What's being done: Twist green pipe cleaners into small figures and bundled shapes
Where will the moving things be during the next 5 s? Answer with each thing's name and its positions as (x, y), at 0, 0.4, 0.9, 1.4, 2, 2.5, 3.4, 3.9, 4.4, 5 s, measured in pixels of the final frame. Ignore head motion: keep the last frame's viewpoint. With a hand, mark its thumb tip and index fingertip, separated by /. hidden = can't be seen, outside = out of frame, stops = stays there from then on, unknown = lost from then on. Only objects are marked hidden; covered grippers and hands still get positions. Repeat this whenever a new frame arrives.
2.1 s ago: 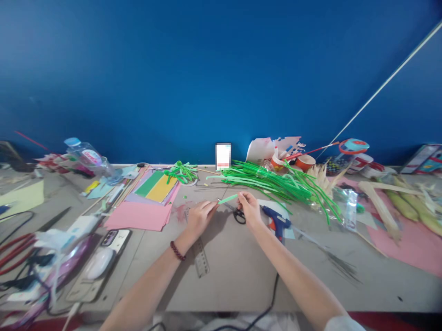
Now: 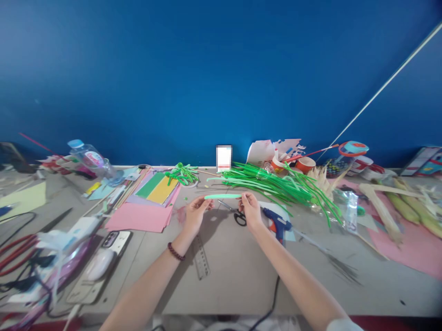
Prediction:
light green pipe cleaner: (223, 196) (221, 197) (221, 198) (218, 198) (208, 205) (209, 204) (208, 205) (208, 205) (207, 206) (203, 203)
light green pipe cleaner: hidden hidden hidden hidden hidden hidden (255, 174) (249, 167) (241, 179) (224, 209)
right hand: (242, 194)/(242, 197) (238, 196)/(239, 200) (239, 196)/(240, 200) (236, 198)/(237, 201) (226, 208)/(225, 210) (229, 186)/(225, 181) (233, 169)/(232, 170) (218, 151)/(215, 150) (262, 170)/(264, 173) (247, 191)/(239, 194)

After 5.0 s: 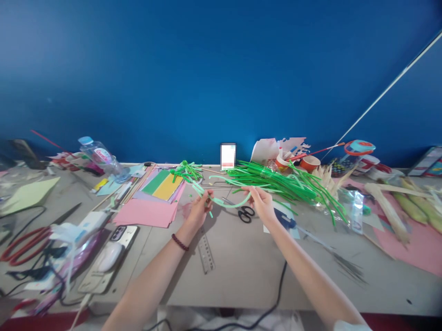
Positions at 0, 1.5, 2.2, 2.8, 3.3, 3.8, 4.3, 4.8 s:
light green pipe cleaner: (208, 200) (210, 207) (209, 205) (208, 205) (208, 205) (207, 205) (210, 205) (218, 203)
light green pipe cleaner: (229, 206) (221, 224) (220, 226) (220, 227) (218, 227) (215, 225) (215, 228) (227, 203)
left hand: (209, 191)/(213, 192) (223, 200)/(226, 203) (223, 201)/(226, 208) (222, 199)/(226, 208) (222, 199)/(222, 209) (222, 200)/(221, 208) (225, 203)/(226, 210) (231, 210)/(225, 209)
right hand: (252, 187)/(244, 191) (228, 195)/(226, 194) (225, 197)/(223, 195) (224, 198)/(222, 198) (225, 199)/(220, 199) (222, 201)/(220, 198) (225, 200)/(225, 202) (234, 189)/(234, 191)

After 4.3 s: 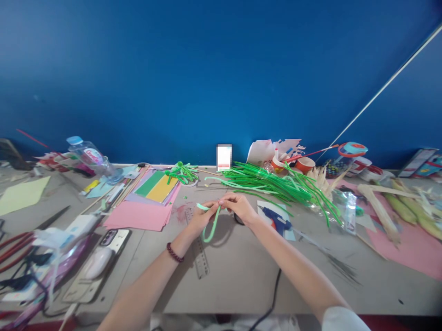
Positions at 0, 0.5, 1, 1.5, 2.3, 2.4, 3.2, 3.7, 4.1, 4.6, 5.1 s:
light green pipe cleaner: (204, 208) (214, 205) (216, 219) (214, 226) stops
light green pipe cleaner: (209, 231) (223, 206) (228, 202) (220, 206) (225, 195) (226, 194) (230, 192) (231, 193) (230, 193) (228, 195) (236, 197)
left hand: (220, 205)/(221, 212) (226, 213)/(221, 211) (221, 209)/(218, 215) (223, 212)/(218, 195) (218, 203)/(216, 199) (218, 203)/(216, 199) (218, 205)/(219, 201) (218, 206)/(221, 201) (218, 205)/(219, 200) (219, 205)/(218, 200) (217, 212)/(216, 206)
right hand: (220, 202)/(220, 204) (229, 191)/(230, 193) (242, 182)/(242, 184) (229, 190)/(230, 192) (236, 185)/(237, 187) (236, 184)/(238, 187) (241, 182)/(242, 185) (242, 181)/(244, 185) (242, 181)/(243, 184) (233, 191)/(231, 190) (239, 187)/(237, 184)

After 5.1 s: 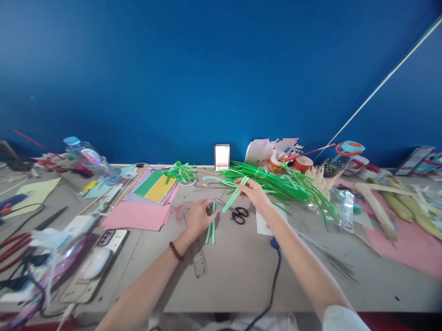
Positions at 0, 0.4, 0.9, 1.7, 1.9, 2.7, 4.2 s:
light green pipe cleaner: (211, 223) (206, 219) (209, 214) (213, 213) (214, 215) (214, 218) (226, 209)
light green pipe cleaner: (233, 196) (230, 207) (228, 223) (226, 222) (221, 217) (221, 214) (236, 197)
left hand: (215, 212)/(214, 205) (213, 208)/(214, 201) (216, 205)/(214, 199) (219, 207)/(216, 202) (220, 207)/(218, 203) (223, 213)/(221, 206) (225, 216)/(227, 209)
right hand: (237, 186)/(235, 184) (230, 194)/(229, 188) (219, 208)/(218, 203) (219, 207)/(221, 206) (221, 202)/(224, 200) (224, 195)/(223, 196) (253, 173)/(246, 177)

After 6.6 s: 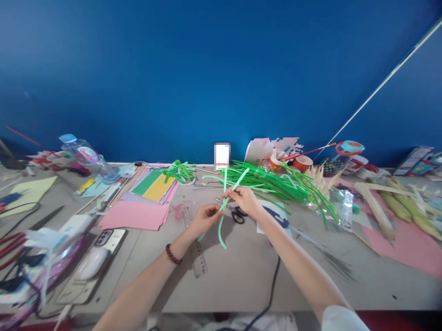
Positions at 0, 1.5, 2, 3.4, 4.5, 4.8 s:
left hand: (226, 212)/(221, 216) (216, 209)/(218, 210) (215, 209)/(218, 212) (212, 208)/(215, 203) (216, 205)/(214, 210) (218, 204)/(218, 206)
right hand: (227, 191)/(224, 197) (220, 198)/(220, 201) (218, 204)/(217, 203) (218, 203)/(220, 205) (219, 203)/(217, 206) (220, 200)/(221, 203)

